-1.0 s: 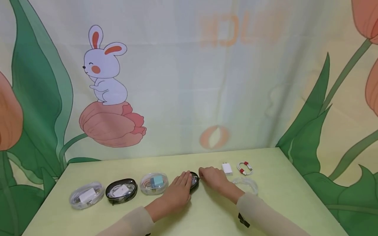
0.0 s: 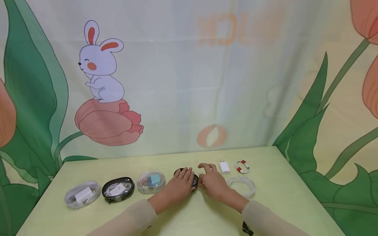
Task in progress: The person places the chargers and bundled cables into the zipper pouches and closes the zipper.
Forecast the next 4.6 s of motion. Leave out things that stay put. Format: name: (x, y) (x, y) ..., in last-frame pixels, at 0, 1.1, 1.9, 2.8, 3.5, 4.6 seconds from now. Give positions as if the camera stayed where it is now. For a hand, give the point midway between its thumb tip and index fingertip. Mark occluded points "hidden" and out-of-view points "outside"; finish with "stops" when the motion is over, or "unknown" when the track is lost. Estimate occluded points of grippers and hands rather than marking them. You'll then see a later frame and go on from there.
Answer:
clear white-rimmed zipper pouch: (242, 187) (242, 187) (242, 187) (241, 188) (230, 192) (229, 187)
left hand: (189, 175) (188, 178) (193, 175) (225, 179) (228, 179) (227, 176)
right hand: (195, 178) (193, 178) (219, 163) (236, 162) (234, 162) (230, 163)

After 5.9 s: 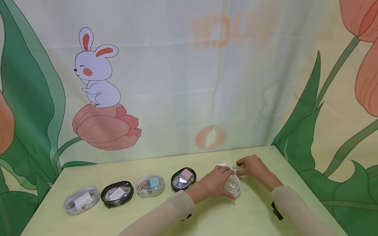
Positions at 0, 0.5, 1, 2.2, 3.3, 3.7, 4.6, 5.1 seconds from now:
coiled white cable with red ties: (240, 168) (243, 172) (240, 180) (230, 185) (224, 186) stops
white charger: (222, 167) (222, 167) (222, 167) (222, 167) (227, 166) (226, 166) (230, 166) (227, 179)
right hand: (227, 164) (228, 168) (228, 178) (222, 175) (218, 160) (217, 161) (220, 162) (219, 173)

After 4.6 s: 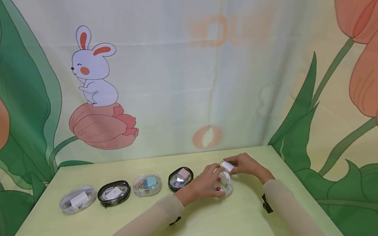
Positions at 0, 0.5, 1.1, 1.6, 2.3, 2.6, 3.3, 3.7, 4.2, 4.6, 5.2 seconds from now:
white charger: (227, 166) (224, 178) (219, 181) (220, 183) hidden hidden hidden hidden hidden hidden hidden
right hand: (218, 162) (216, 173) (215, 172) (226, 174) (219, 182) (221, 180) (226, 175) (224, 177) (225, 173) (221, 177) (219, 174)

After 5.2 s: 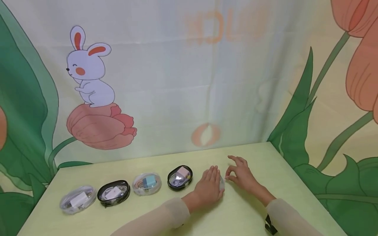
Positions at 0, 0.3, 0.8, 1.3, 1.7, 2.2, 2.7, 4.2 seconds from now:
clear white-rimmed zipper pouch: (213, 182) (212, 178) (215, 179) (215, 176) (215, 177) (214, 177) (213, 177) (220, 174)
right hand: (218, 171) (218, 172) (220, 172) (218, 174) (219, 174) (222, 172) (219, 175) (227, 171)

